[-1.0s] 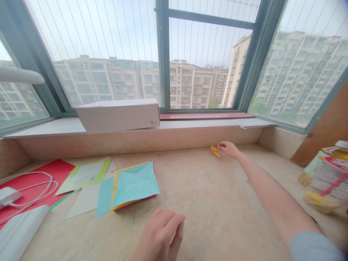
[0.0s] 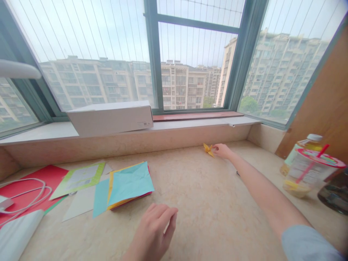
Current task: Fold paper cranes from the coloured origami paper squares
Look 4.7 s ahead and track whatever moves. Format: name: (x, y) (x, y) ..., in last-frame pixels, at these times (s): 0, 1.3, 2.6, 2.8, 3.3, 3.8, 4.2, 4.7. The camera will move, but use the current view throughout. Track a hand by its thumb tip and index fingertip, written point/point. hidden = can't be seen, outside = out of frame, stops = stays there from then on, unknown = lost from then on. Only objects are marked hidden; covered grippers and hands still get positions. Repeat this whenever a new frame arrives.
yellow paper crane: (208, 150) (209, 153) (212, 157) stops
light blue origami paper square: (130, 183) (130, 183) (130, 183) (130, 183) (132, 183) (172, 196) (177, 201) (176, 195)
left hand: (175, 216)/(180, 218) (156, 197)/(157, 201) (158, 197)/(159, 200) (148, 193)/(152, 190) (140, 197)/(140, 201) (172, 212)/(176, 211) (170, 207)/(172, 193) (164, 197)/(166, 199)
right hand: (214, 152)/(212, 149) (215, 149)/(211, 143) (207, 159)/(201, 152) (184, 182)/(176, 177) (189, 190)/(180, 192) (184, 185)/(179, 201) (184, 191)/(182, 195) (186, 187)/(182, 185)

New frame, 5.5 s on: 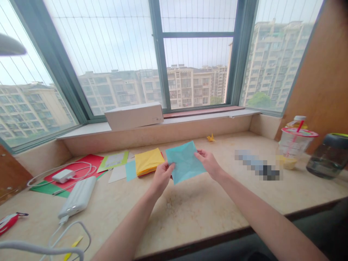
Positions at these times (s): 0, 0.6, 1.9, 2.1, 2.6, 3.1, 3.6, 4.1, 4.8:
light blue origami paper square: (184, 162) (185, 160) (182, 173) (187, 177) (187, 183) (186, 185) (178, 170) (182, 169) (182, 185)
left hand: (177, 163)/(178, 169) (174, 161)/(173, 160) (180, 165)/(171, 152) (183, 168)/(175, 154) (185, 169)/(186, 175) (180, 165)/(180, 173) (168, 157)/(169, 165) (176, 162)/(175, 171) (187, 174)/(186, 180)
right hand: (194, 153)/(192, 152) (195, 155)/(193, 152) (185, 164)/(185, 167) (185, 164)/(183, 165) (184, 164)/(185, 168) (184, 166)/(183, 167) (183, 166)/(183, 168) (185, 166)/(186, 162) (187, 165)/(186, 165)

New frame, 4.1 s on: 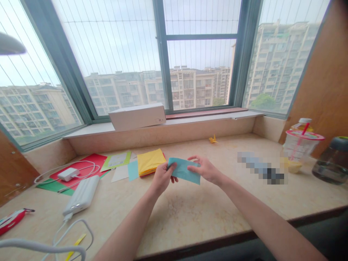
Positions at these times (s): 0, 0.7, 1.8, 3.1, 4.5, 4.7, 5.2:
light blue origami paper square: (184, 170) (185, 186) (191, 176) (184, 162) (188, 172) (184, 165) (181, 162)
left hand: (178, 163)/(177, 172) (189, 176)/(188, 182) (189, 176)/(192, 181) (182, 168)/(175, 155) (187, 172)/(183, 186) (181, 166)/(184, 164) (178, 163)/(175, 155)
right hand: (187, 168)/(188, 163) (189, 167)/(188, 167) (193, 158)/(192, 162) (190, 162)/(188, 158) (187, 167)/(186, 166) stops

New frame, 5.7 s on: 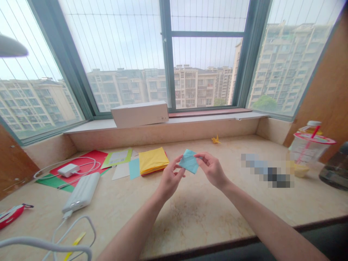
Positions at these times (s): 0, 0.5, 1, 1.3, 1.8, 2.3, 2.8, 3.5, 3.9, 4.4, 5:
light blue origami paper square: (189, 162) (182, 160) (182, 156) (185, 158) (184, 159) (183, 158) (182, 157) (186, 165) (187, 159) (190, 156) (187, 162)
left hand: (186, 169)/(184, 156) (181, 162)/(181, 161) (185, 165)/(186, 165) (191, 169)/(191, 173) (191, 168)/(191, 171) (190, 166)/(192, 169) (187, 165)/(188, 169) (180, 164)/(181, 159) (179, 161)/(181, 157) (188, 168)/(189, 165) (190, 168)/(192, 170)
right hand: (197, 159)/(194, 157) (198, 167)/(188, 157) (192, 167)/(189, 167) (193, 162)/(193, 163) (196, 158)/(196, 155) (196, 157)/(190, 164) (202, 154)/(203, 172) (194, 166)/(196, 148) (191, 171)/(186, 170) (195, 160)/(193, 162) (194, 162)/(197, 156)

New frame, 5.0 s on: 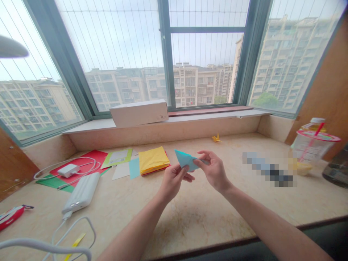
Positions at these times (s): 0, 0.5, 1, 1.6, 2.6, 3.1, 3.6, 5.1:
light blue origami paper square: (186, 161) (179, 153) (191, 160) (188, 164) (188, 167) (187, 166) (186, 166) (193, 166)
left hand: (190, 167)/(192, 169) (178, 160)/(181, 160) (187, 171)/(191, 159) (184, 164)/(183, 164) (187, 166)/(186, 169) (188, 166)/(186, 168) (189, 168)/(187, 168) (185, 168)/(188, 159)
right hand: (195, 161)/(197, 154) (197, 162)/(195, 155) (194, 160)/(194, 149) (192, 162)/(184, 161) (190, 166)/(183, 160) (189, 169)/(182, 161) (189, 167)/(182, 163) (200, 161)/(193, 159)

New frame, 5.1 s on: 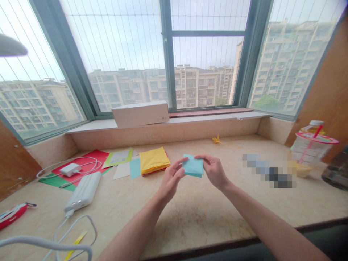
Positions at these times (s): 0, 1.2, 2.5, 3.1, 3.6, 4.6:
light blue origami paper square: (193, 166) (191, 172) (185, 166) (182, 169) (182, 176) (185, 166)
left hand: (185, 168)/(189, 159) (190, 167)/(190, 179) (186, 166)/(180, 159) (182, 162)/(179, 154) (187, 166)/(184, 160) (185, 165)/(185, 168)
right hand: (200, 161)/(194, 160) (193, 161)/(192, 163) (194, 164)/(191, 156) (195, 169)/(186, 164) (191, 175)/(186, 175) (192, 175)/(189, 174)

